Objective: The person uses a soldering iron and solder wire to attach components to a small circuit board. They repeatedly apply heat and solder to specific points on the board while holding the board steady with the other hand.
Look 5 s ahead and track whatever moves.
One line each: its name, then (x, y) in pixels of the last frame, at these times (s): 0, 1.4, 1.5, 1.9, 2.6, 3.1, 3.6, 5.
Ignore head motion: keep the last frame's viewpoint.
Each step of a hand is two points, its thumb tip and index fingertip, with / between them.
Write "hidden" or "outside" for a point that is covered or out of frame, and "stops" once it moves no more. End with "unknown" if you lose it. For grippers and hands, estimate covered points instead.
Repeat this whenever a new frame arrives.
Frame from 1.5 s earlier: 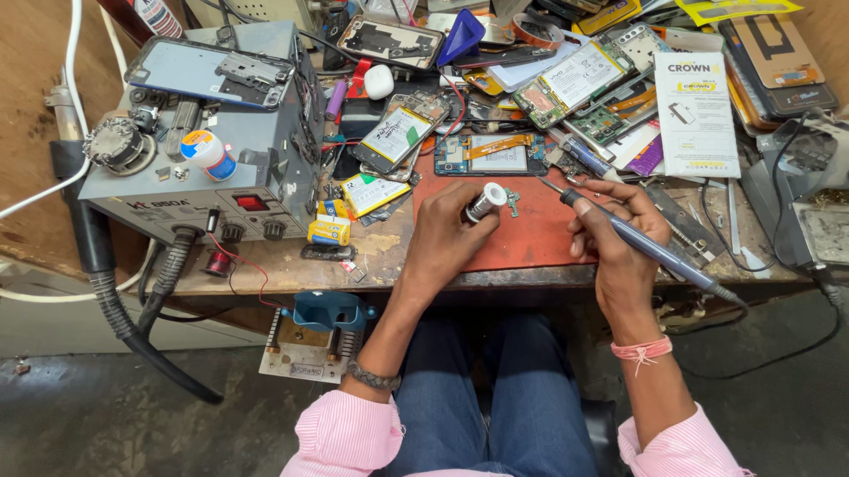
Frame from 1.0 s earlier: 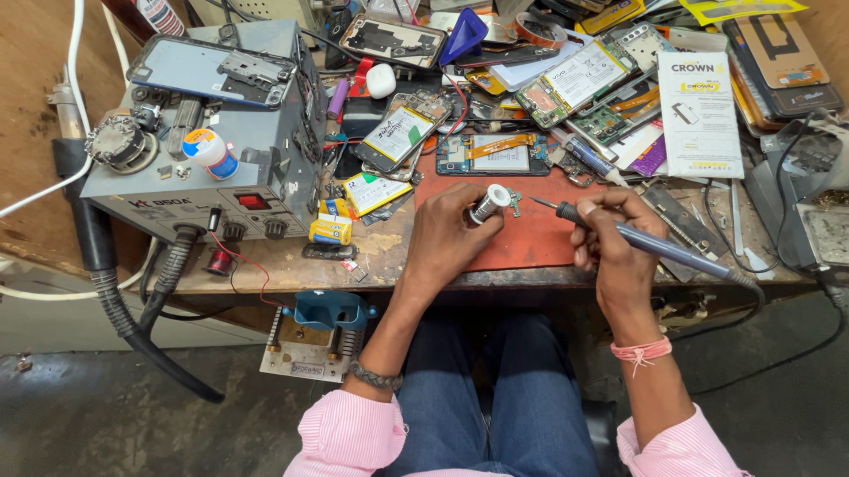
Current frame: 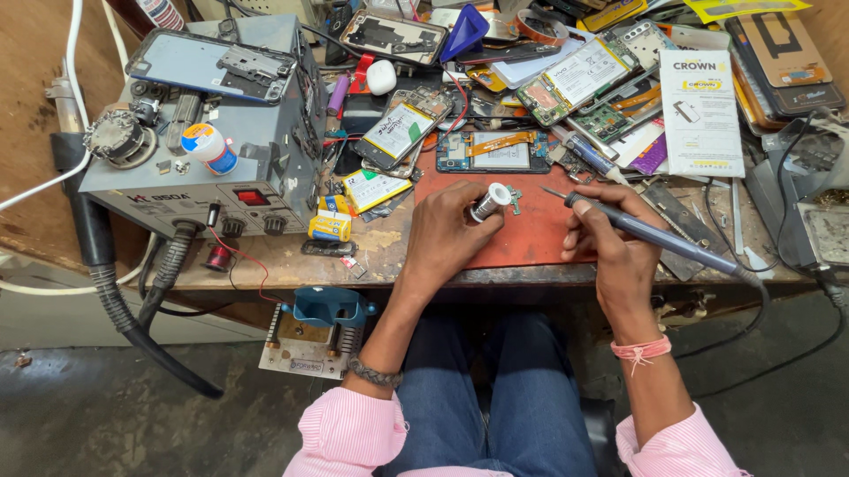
blue-grey soldering iron: (645, 232) (634, 234) (634, 234) (625, 233) stops
right hand: (582, 205)/(580, 194) (555, 214)/(561, 208) (554, 213)/(559, 210) (549, 217)/(553, 211) stops

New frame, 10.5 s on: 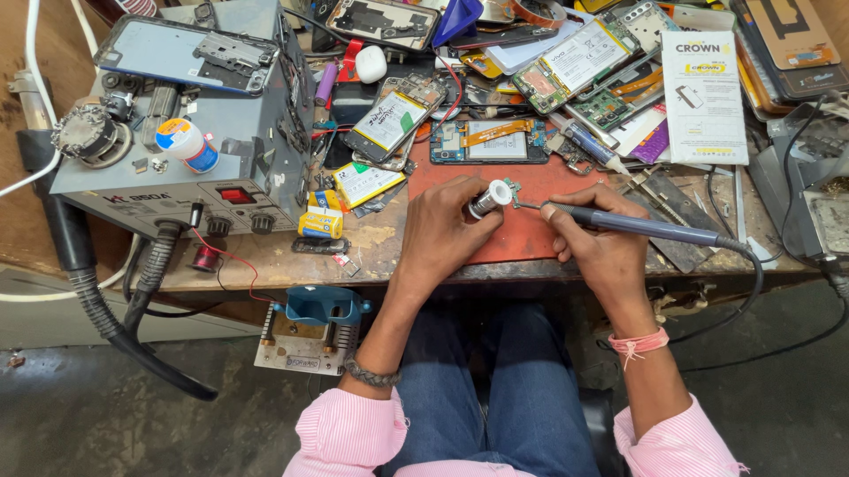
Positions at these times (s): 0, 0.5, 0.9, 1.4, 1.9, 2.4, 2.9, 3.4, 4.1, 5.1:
right hand: (550, 207)/(554, 203) (549, 209)/(552, 205) (549, 207)/(555, 205) (549, 207)/(553, 204) (549, 208)/(553, 204) (562, 196)/(564, 208) (603, 189)/(584, 186) (574, 197)/(576, 183) (561, 205)/(564, 206) (559, 205)/(560, 206)

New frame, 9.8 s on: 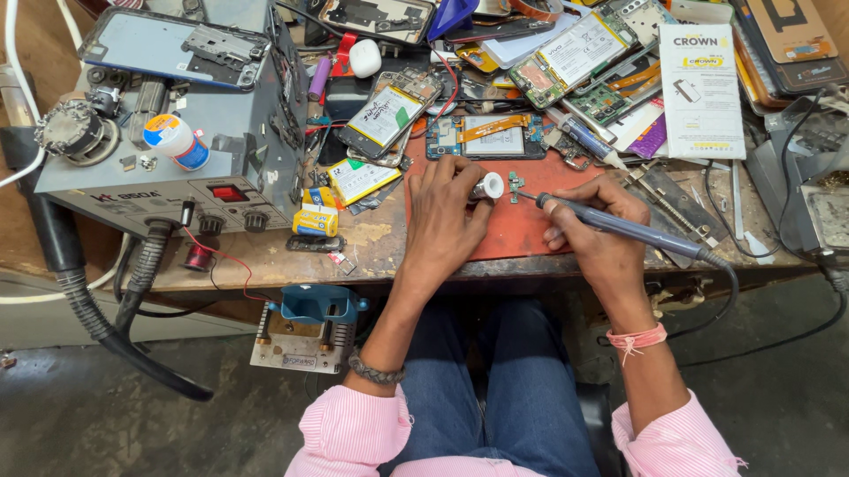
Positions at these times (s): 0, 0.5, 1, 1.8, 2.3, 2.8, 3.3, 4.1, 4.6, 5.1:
right hand: (551, 204)/(558, 202) (551, 201)/(558, 199) (551, 200)/(557, 200) (549, 202)/(557, 201) (551, 201)/(556, 201) (555, 198)/(559, 198) (561, 187)/(561, 198) (555, 202)/(561, 192) (552, 214)/(554, 201) (549, 215)/(552, 200)

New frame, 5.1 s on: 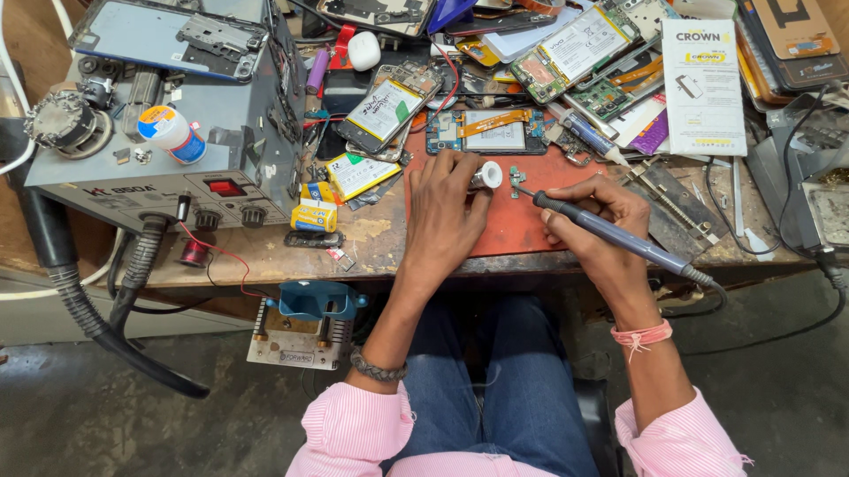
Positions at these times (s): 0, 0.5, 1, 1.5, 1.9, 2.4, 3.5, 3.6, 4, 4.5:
blue-grey soldering iron: (613, 235) (609, 239) (591, 257) (606, 244) (639, 220) (654, 219) outside outside outside outside
white solder wire spool: (486, 178) (485, 177) (484, 176) (484, 176) (485, 177) (485, 172) (477, 156) stops
left hand: (486, 189)/(481, 170) (486, 189)/(482, 165) (486, 188)/(482, 164) (485, 189)/(481, 167) (487, 189)/(482, 169) (483, 187)/(482, 167) (480, 173)/(473, 160) stops
right hand: (550, 212)/(552, 197) (548, 214)/(549, 200) (539, 223)/(543, 207) (551, 210)/(558, 198) (585, 184)/(573, 182) (598, 178)/(585, 181) (837, 182)/outside outside (848, 189)/outside (845, 191)/outside

